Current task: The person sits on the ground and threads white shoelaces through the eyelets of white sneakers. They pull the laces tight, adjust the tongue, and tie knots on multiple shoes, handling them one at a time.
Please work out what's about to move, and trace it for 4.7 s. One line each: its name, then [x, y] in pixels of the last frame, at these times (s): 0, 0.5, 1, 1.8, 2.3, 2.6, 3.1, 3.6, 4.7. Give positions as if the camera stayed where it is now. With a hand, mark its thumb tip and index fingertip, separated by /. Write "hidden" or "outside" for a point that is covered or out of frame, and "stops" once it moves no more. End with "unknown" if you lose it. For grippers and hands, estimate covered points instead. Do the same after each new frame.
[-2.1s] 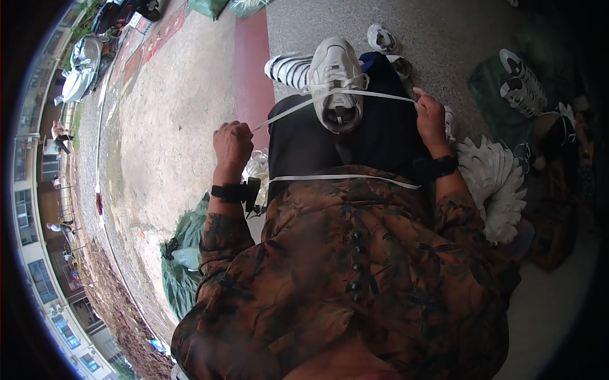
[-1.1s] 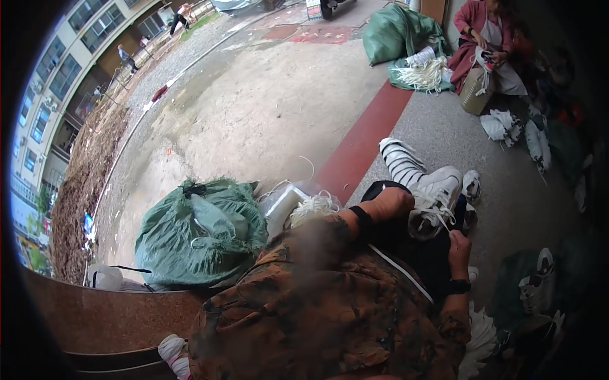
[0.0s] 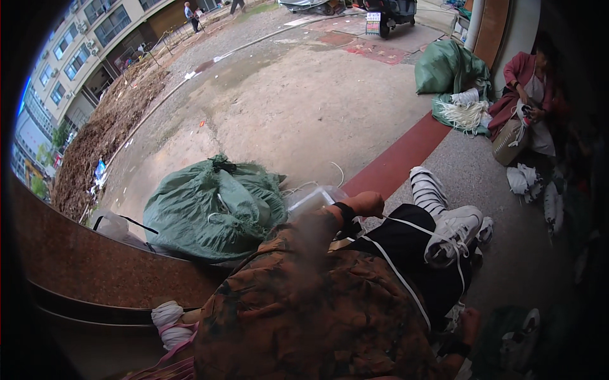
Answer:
white shoelace: [455, 244] [455, 241] [451, 239] [451, 236] [452, 231] [451, 233] [454, 235] stops
left hand: [381, 216]/[377, 215] [441, 241]/[436, 242] [439, 233]/[434, 234] [439, 239]/[434, 240] [449, 249]/[445, 248] [425, 248]/[422, 246] [439, 217]/[436, 219] [442, 228]/[442, 226] [445, 235]/[441, 231]
right hand: [463, 311]/[462, 313] [460, 256]/[459, 261] [460, 250]/[458, 254] [458, 247]/[457, 251] [451, 250]/[450, 254] [452, 251]/[450, 257] [441, 242]/[437, 241] [439, 243]/[439, 237] [440, 245]/[442, 234]

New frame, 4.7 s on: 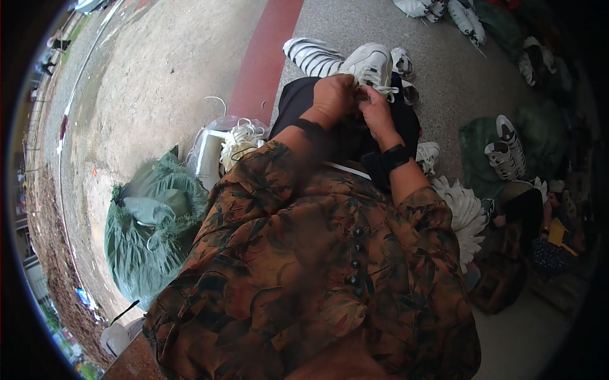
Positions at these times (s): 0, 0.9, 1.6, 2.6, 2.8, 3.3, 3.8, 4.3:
stack of laced white sneaker uppers: [367, 70] [364, 76] [376, 80] [357, 82] [359, 78] [375, 70] [415, 87] [419, 78]
white shoelace: [373, 84] [367, 89] hidden [365, 83] [374, 81] [404, 85] hidden hidden
left hand: [356, 89]/[349, 87] [348, 98]/[340, 74] [336, 76]/[335, 73] [341, 86]/[341, 81] [345, 75]/[352, 75] [355, 61]/[365, 65] [408, 74]/[407, 64] [410, 52]/[403, 57]
right hand: [358, 101]/[353, 89] [356, 132]/[357, 127] [384, 116]/[386, 102] [356, 112]/[363, 100] [350, 114]/[360, 99] [378, 118]/[391, 100] [435, 124]/[442, 106] [430, 112]/[438, 92]

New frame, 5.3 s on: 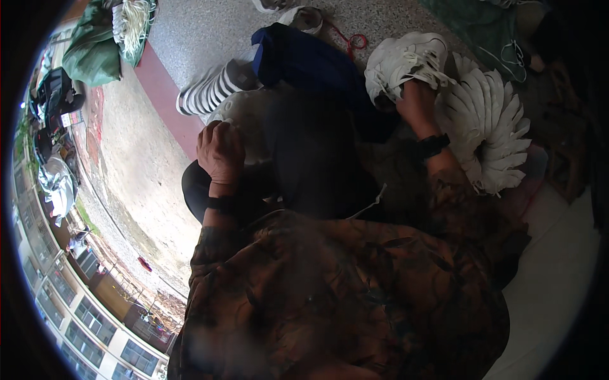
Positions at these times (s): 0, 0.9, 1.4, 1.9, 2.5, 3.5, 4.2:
blue cloth: [314, 66] [314, 66] [310, 61] [301, 57] [310, 62] [370, 142] [284, 168]
left hand: [233, 128]/[228, 123] [237, 129]/[230, 123] [237, 131]/[230, 124] [236, 133]/[230, 122] [239, 136]/[234, 126] [314, 119]/[332, 106] [280, 215]/[278, 215]
right hand: [402, 100]/[403, 80] [389, 104]/[394, 97] [360, 98]/[366, 97] [355, 95]/[360, 90] [360, 83]/[364, 80] [401, 190]/[397, 187] [392, 225]/[397, 221]

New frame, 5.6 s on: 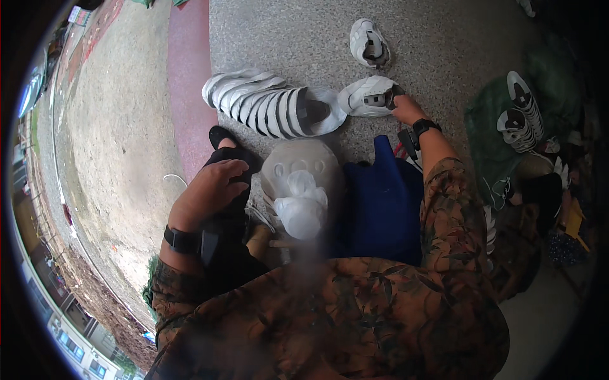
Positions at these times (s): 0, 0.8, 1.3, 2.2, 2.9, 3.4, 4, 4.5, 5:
unlaced white sneaker upper: [369, 97] [292, 65] [258, 108] [228, 99] [178, 77] hidden hidden hidden hidden
unlaced white sneaker upper: [369, 44] [369, 44] [369, 44] [294, 48] [229, 82] [188, 106] [198, 113] [204, 95] [245, 204]
small stack of unlaced white sneaker uppers: [319, 111] [319, 111] [319, 111] [319, 111] [319, 111] [319, 111] [309, 107] [327, 72] [310, 213]
left hand: [241, 187]/[244, 172] [286, 173]/[275, 129] [276, 158]/[267, 134] [238, 117]/[236, 99] [216, 134]/[222, 104] [167, 122]/[174, 98] [168, 123]/[175, 105] [159, 119]/[171, 86] [212, 253]/[222, 221]
right hand: [395, 110]/[395, 106] [321, 94]/[303, 83] [366, 75]/[367, 81] [346, 41]/[348, 22] [275, 104]/[250, 115] [315, 75]/[316, 81] [287, 110]/[286, 103] [363, 83]/[343, 59] [324, 233]/[318, 203]

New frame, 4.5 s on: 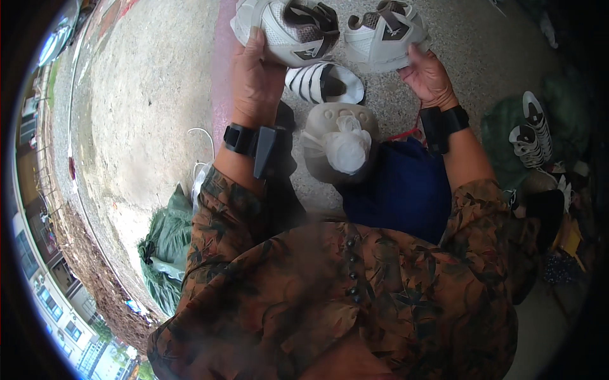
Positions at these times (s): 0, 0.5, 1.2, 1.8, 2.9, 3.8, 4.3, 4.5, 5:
unlaced white sneaker upper: [287, 30] [305, 147] [355, 173] [340, 164] [356, 164] [351, 164] [346, 161] [337, 149] [344, 138]
small stack of unlaced white sneaker uppers: [385, 38] [351, 156] hidden hidden hidden hidden hidden hidden hidden
left hand: [256, 29]/[266, 13] [263, 160]/[283, 129] [323, 187]/[341, 156] [311, 173]/[339, 163] [353, 185]/[366, 153] [357, 185]/[365, 155] [354, 192]/[362, 150] [343, 197]/[353, 157] [361, 176]/[358, 143]
right hand: [412, 49]/[397, 33] [362, 175]/[358, 149] [361, 152]/[357, 139] [379, 124]/[364, 113] [516, 175]/[518, 169] [445, 173]/[458, 172] [383, 163]/[398, 131] [350, 165]/[358, 134] [375, 173]/[375, 156]

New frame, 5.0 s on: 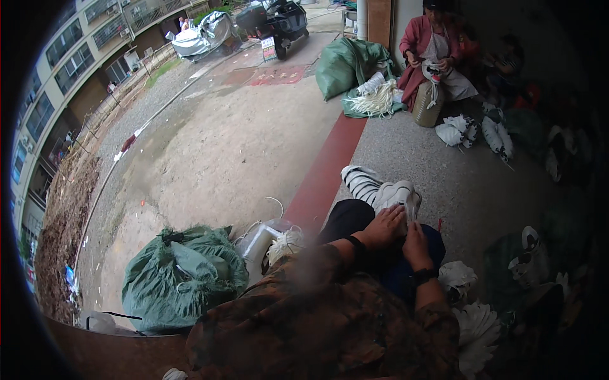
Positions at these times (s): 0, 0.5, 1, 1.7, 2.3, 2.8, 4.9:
unlaced white sneaker upper: [400, 201] [394, 215] stops
bundle of white shoelaces: [285, 245] [285, 245] [292, 247] [300, 234] [321, 242] [323, 238] [257, 241]
left hand: [400, 235]/[404, 211] [355, 201]/[355, 197] [280, 250]/[278, 245] [300, 240]/[301, 224] [311, 249]/[319, 228] [320, 248]/[324, 226] [251, 242]/[247, 239]
right hand: [408, 238]/[410, 227] [414, 242]/[418, 228] [428, 242]/[426, 234] [399, 235]/[395, 229] [335, 240]/[338, 233] [337, 230]/[336, 232] [578, 225]/[571, 237]

